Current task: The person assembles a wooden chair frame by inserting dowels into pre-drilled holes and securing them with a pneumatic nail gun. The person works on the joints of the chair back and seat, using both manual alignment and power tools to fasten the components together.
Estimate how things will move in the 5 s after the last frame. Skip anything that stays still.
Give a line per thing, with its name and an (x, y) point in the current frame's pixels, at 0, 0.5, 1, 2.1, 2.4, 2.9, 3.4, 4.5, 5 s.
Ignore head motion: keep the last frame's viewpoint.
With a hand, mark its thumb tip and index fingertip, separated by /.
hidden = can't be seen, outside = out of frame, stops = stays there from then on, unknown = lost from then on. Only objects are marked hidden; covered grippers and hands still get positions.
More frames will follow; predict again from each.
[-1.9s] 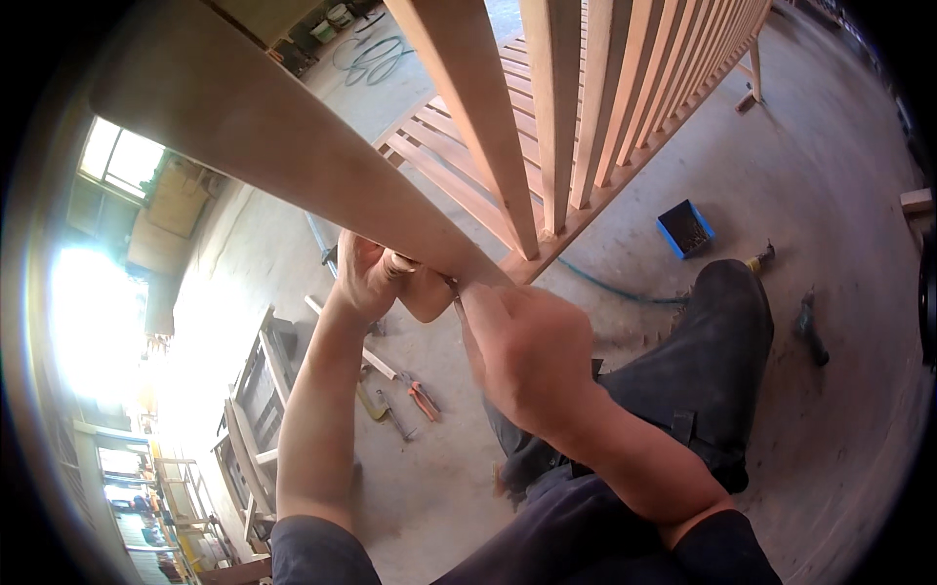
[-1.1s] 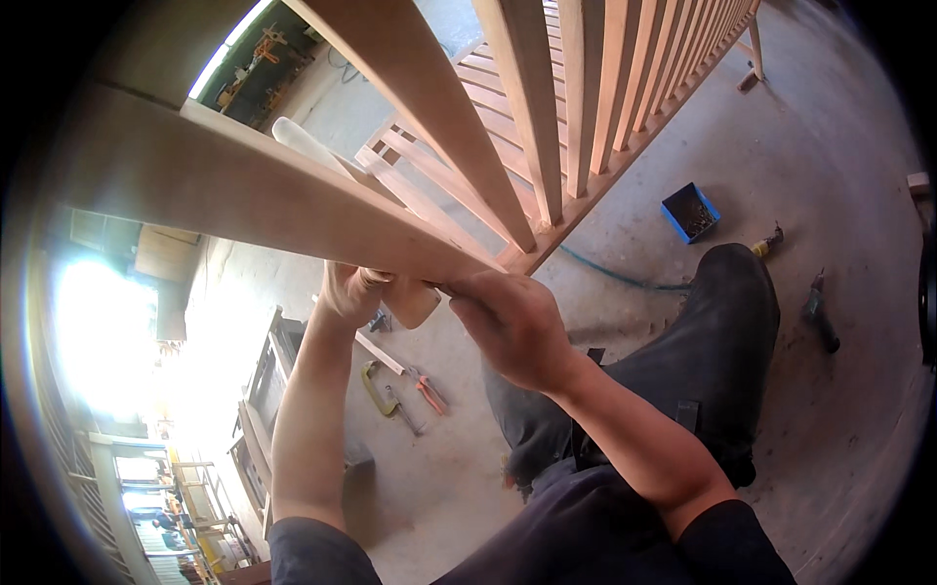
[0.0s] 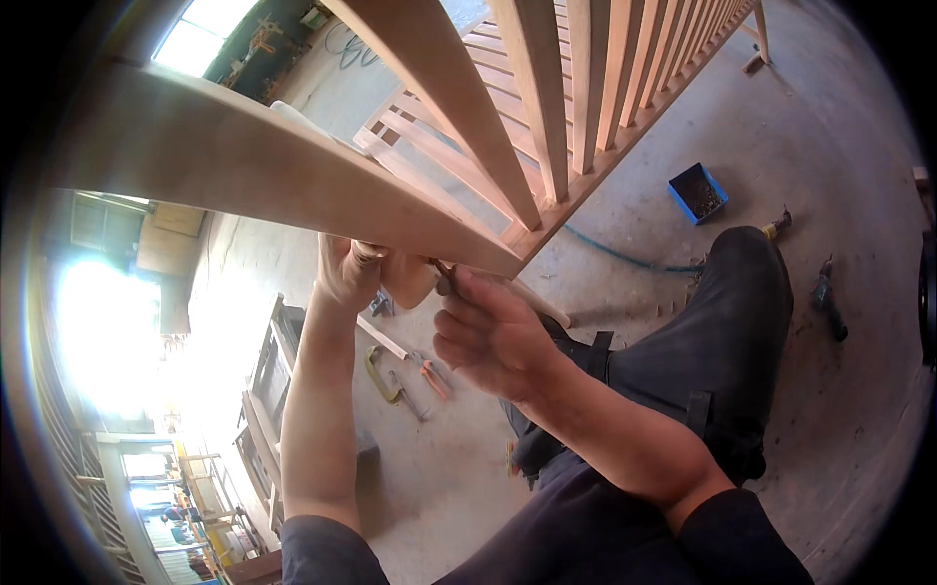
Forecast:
thin metal hand tool: (444, 273) (442, 273) (438, 278) (439, 271) (439, 266) (437, 273) (441, 269) (449, 295) (445, 281)
left hand: (375, 251)/(398, 207) (374, 251)/(391, 202) (373, 252)/(387, 195) (375, 242)/(396, 171) (376, 244)/(402, 186) (373, 244)/(399, 194) (366, 245)/(394, 213) (348, 283)/(373, 263) (324, 344)/(274, 331)
right hand: (463, 267)/(463, 288) (460, 274)/(448, 289) (455, 276)/(439, 297) (452, 271)/(442, 299) (456, 274)/(462, 283) (450, 260)/(444, 295) (461, 262)/(460, 296) (454, 319)/(451, 342) (445, 314)/(448, 331)

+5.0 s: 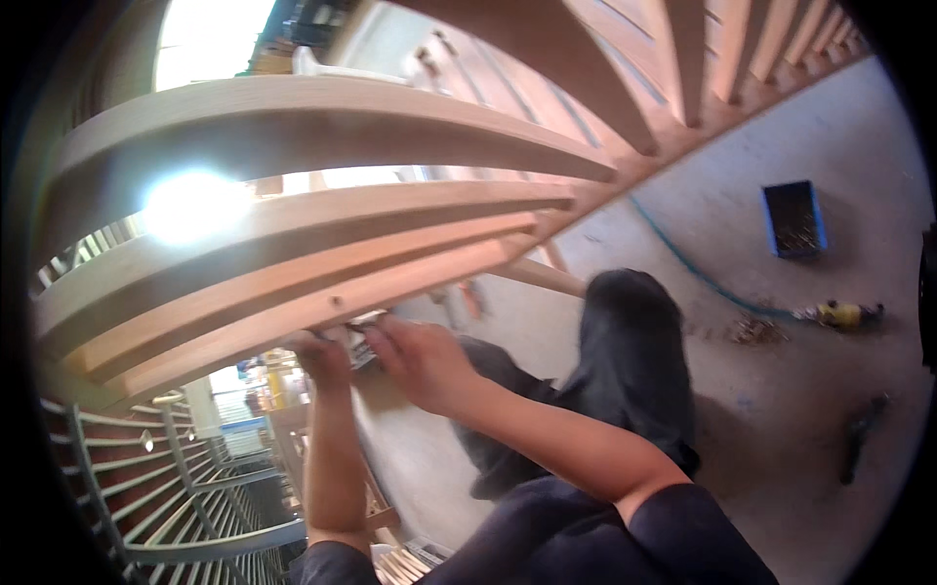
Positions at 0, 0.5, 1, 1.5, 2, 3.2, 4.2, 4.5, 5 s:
brass screw: hidden hidden hidden (640, 281) (363, 303) (343, 305) (342, 305) (344, 311) (336, 306)
left hand: (322, 310)/(280, 307) (304, 300)/(313, 294) (299, 307)/(299, 302) (334, 319)/(324, 317) (341, 321)/(327, 314) (330, 319)/(326, 315) (334, 322)/(312, 314) (333, 317)/(323, 313) (299, 339)/(330, 312)
right hand: (373, 339)/(385, 344) (538, 336)/(542, 328) (749, 292)/(754, 284) (645, 280)/(644, 273) (381, 310)/(384, 294) (359, 316)/(360, 305) (358, 318)/(361, 308) (365, 316)/(361, 303) (356, 322)/(352, 311)

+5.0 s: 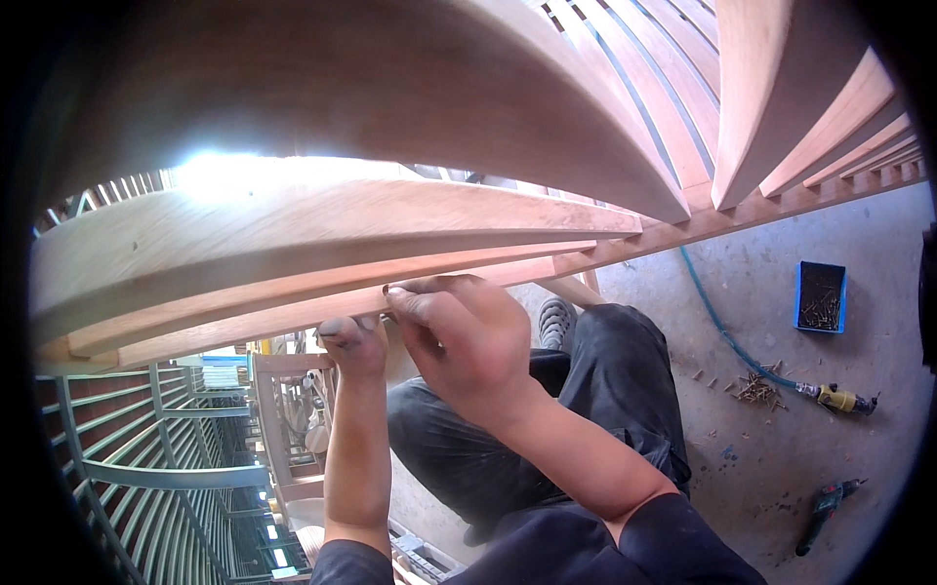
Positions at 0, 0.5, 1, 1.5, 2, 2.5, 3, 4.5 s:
brass screw: (388, 291) (407, 293) (388, 293) (388, 293) (391, 297) (396, 306) hidden hidden
left hand: (324, 306)/(362, 282) (361, 314)/(337, 270) (356, 291)/(359, 274) (355, 290)/(358, 281) (368, 311)/(328, 267) (355, 292)/(352, 279) (355, 289)/(335, 273) (316, 327)/(379, 240)
right hand: (406, 313)/(408, 303) (421, 307)/(432, 293) (411, 311)/(412, 301) (405, 312)/(406, 301) (413, 312)/(410, 293) (425, 322)/(425, 304) (589, 324)/(591, 313) (421, 328)/(434, 343)

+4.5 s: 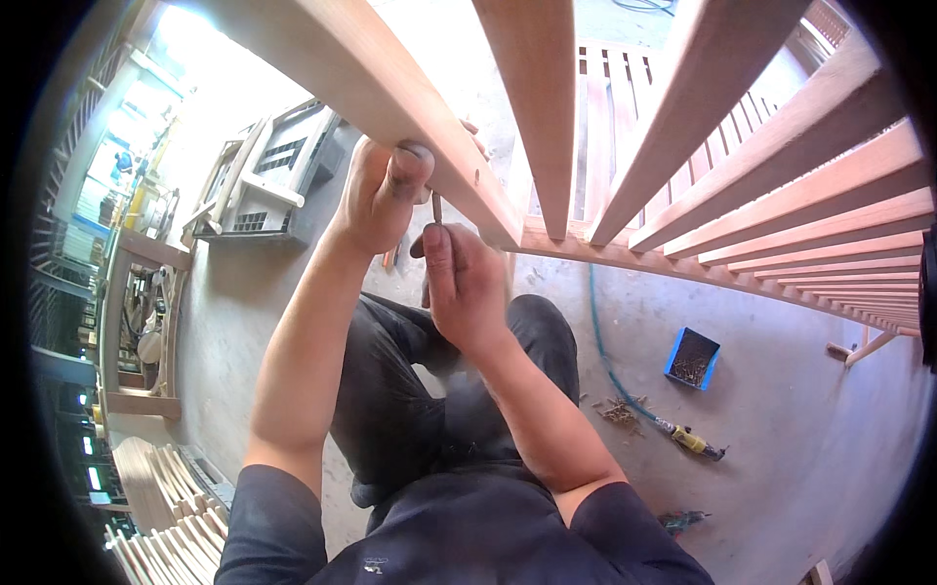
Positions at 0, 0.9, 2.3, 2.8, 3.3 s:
thin metal hand tool: (436, 212) hidden hidden (579, 449) (579, 449)
brass screw: hidden hidden hidden (646, 400) (656, 371)
left hand: (412, 163)/(461, 133) (368, 136)/(430, 88) (405, 137)/(439, 122) unknown
right hand: (431, 233)/(425, 255) (591, 427)/(595, 428) (604, 442)/(611, 444) (644, 401)/(646, 403) (663, 376)/(657, 373)

